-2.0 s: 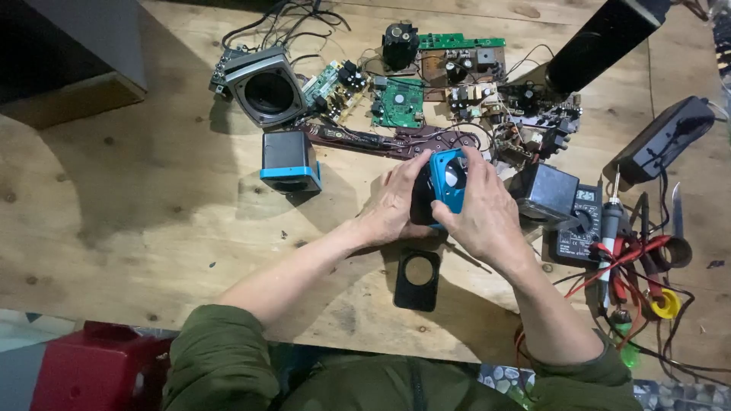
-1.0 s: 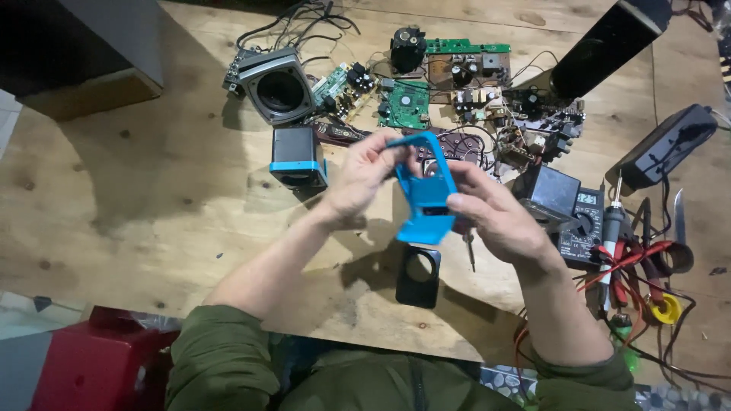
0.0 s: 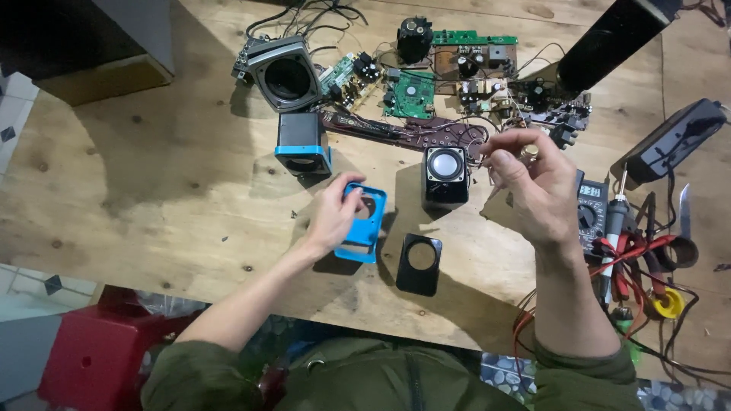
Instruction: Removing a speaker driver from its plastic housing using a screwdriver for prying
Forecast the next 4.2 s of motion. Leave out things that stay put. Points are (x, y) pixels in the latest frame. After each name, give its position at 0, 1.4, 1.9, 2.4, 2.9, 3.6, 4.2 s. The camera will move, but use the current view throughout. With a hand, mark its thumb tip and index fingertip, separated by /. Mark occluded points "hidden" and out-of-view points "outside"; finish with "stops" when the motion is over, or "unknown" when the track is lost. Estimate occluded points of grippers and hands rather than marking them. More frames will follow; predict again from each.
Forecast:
black plastic speaker housing: (445, 179) (443, 167) (445, 164) (447, 169) (443, 170) (443, 176) (441, 177)
small silver-cone speaker driver: (445, 164) (445, 147) (449, 146) (450, 152) (445, 154) (445, 160) (444, 162)
clear-handled screwdriver with brass cap: (509, 174) (520, 214) (499, 208) (478, 211) (530, 206) (490, 151) (472, 131)
left hand: (362, 191)/(368, 179) (440, 203)/(436, 128) (439, 205)/(439, 132) (438, 212)/(440, 136) (440, 208)/(437, 138) (433, 216)/(440, 141) (433, 218)/(441, 142)
right hand: (498, 150)/(493, 139) (538, 201)/(519, 205) (527, 187)/(516, 196) (485, 204)/(488, 202) (548, 204)/(541, 201) (492, 143)/(490, 142) (469, 118)/(470, 122)

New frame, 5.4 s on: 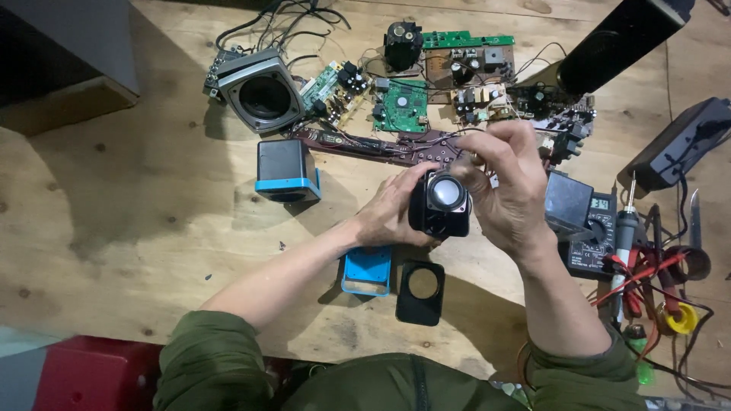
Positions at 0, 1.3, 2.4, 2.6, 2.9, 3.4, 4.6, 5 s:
left hand: (434, 245)/(440, 166) (439, 231)/(438, 170) (447, 223)/(444, 169) (442, 220)/(446, 172) (439, 216)/(446, 171) stops
right hand: (453, 164)/(459, 142) (455, 147)/(457, 119) (463, 146)/(456, 127) (464, 149)/(458, 126) (465, 149)/(474, 116) (461, 152)/(455, 133) (458, 149)/(461, 127) (460, 145)/(463, 115)

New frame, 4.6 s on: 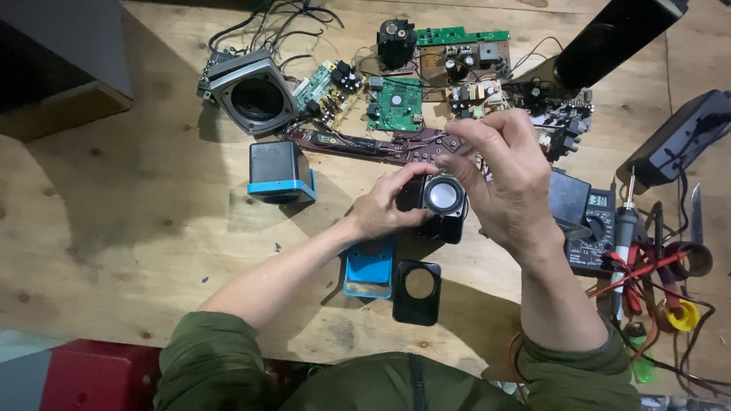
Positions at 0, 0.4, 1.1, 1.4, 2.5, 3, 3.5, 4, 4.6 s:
clear-handled screwdriver with brass cap: (459, 158) (465, 152) (460, 156) (465, 151) (461, 156) (460, 154) (462, 146) (456, 157) (443, 159)
right hand: (449, 148)/(451, 126) (450, 144)/(453, 113) (455, 146)/(451, 124) (468, 145)/(465, 111) (450, 147)/(454, 122) (454, 144)/(457, 120) (454, 146)/(472, 113) (458, 152)/(453, 125) (443, 154)/(427, 137)

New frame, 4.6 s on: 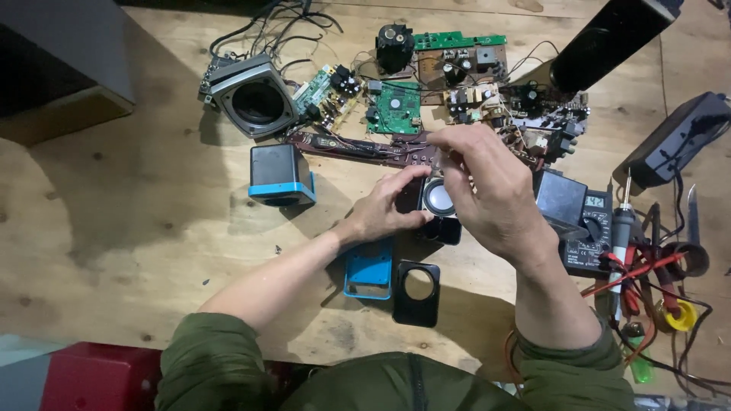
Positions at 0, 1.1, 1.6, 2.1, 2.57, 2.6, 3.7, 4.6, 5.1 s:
clear-handled screwdriver with brass cap: (441, 161) (447, 160) (445, 158) (445, 159) (445, 158) (445, 158) (462, 152) (485, 148) (498, 149)
left hand: (427, 219)/(436, 174) (430, 220)/(438, 174) (429, 220)/(437, 174) (429, 218)/(439, 172) (429, 219)/(437, 173) (428, 219)/(437, 173) (435, 213)/(439, 168) (430, 179)/(429, 179) (417, 168)/(413, 168)
right hand: (440, 156)/(425, 139) (437, 159)/(434, 138) (436, 155)/(426, 128) (437, 153)/(427, 124) (437, 155)/(427, 129) (438, 155)/(428, 127) (456, 149)/(454, 116) (478, 145)/(481, 113) (492, 142)/(505, 113)

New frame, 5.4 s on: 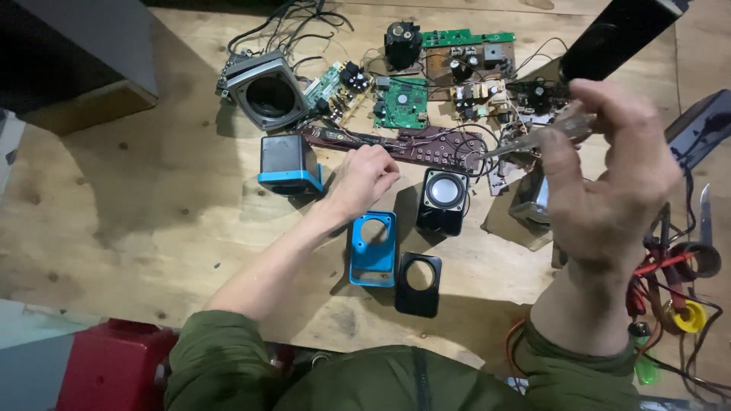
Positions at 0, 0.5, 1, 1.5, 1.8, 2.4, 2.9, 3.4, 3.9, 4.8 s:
small silver-cone speaker driver: (444, 190) (444, 190) (444, 190) (444, 192) (443, 192) (444, 182) (452, 168) stops
clear-handled screwdriver with brass cap: (543, 137) (545, 139) (563, 147) (508, 159) (502, 158) (505, 159) (501, 167) (497, 178) hidden hidden
left hand: (398, 176)/(394, 176) (391, 179)/(385, 181) (410, 179)/(408, 163) (433, 219)/(450, 171) (430, 214)/(446, 174) (438, 210)/(445, 164) (451, 198)/(457, 142) (446, 202)/(452, 149) (447, 197)/(455, 149) (453, 192)/(459, 158)
right hand: (553, 114)/(576, 88) (550, 122)/(582, 87) (615, 114)/(628, 85) (519, 157)/(503, 129) (511, 155)/(494, 127) (513, 154)/(496, 128) (480, 172)/(474, 149) (473, 191)/(462, 154) (476, 173)/(468, 155) (474, 166)/(466, 157)

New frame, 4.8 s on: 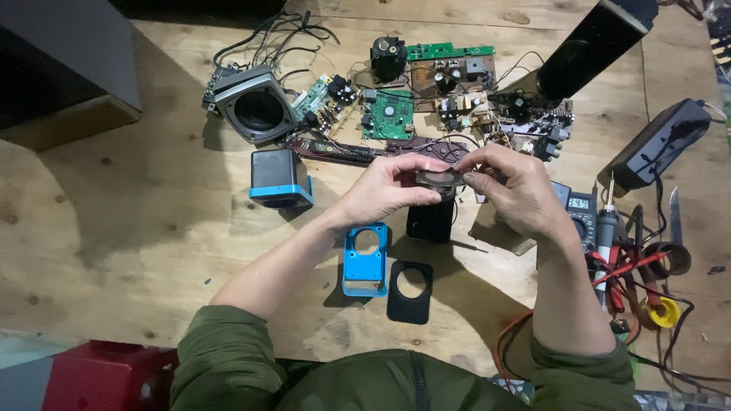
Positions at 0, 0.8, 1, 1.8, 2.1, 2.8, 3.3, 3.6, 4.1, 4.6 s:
small silver-cone speaker driver: (440, 183) (443, 178) (438, 178) (434, 190) (434, 191) (433, 195) stops
clear-handled screwdriver with brass cap: hidden hidden hidden (475, 218) (475, 218) (504, 170) (508, 168) (540, 179) (489, 194) (485, 190)
left hand: (443, 201)/(448, 168) (439, 204)/(441, 160) (442, 197)/(443, 158) (439, 210)/(440, 172) (441, 211)/(442, 175) (439, 218)/(443, 181) (430, 215)/(446, 180) (430, 225)/(436, 176) (432, 223)/(437, 183) (434, 223)/(438, 182)
right hand: (462, 175)/(455, 167) (464, 176)/(459, 170) (454, 174)/(452, 173) (454, 174)/(454, 183) (448, 176)/(450, 184) (485, 163)/(483, 159) (491, 158)/(487, 160) (533, 178)/(526, 166) (488, 201)/(484, 184) (484, 186)/(482, 182)

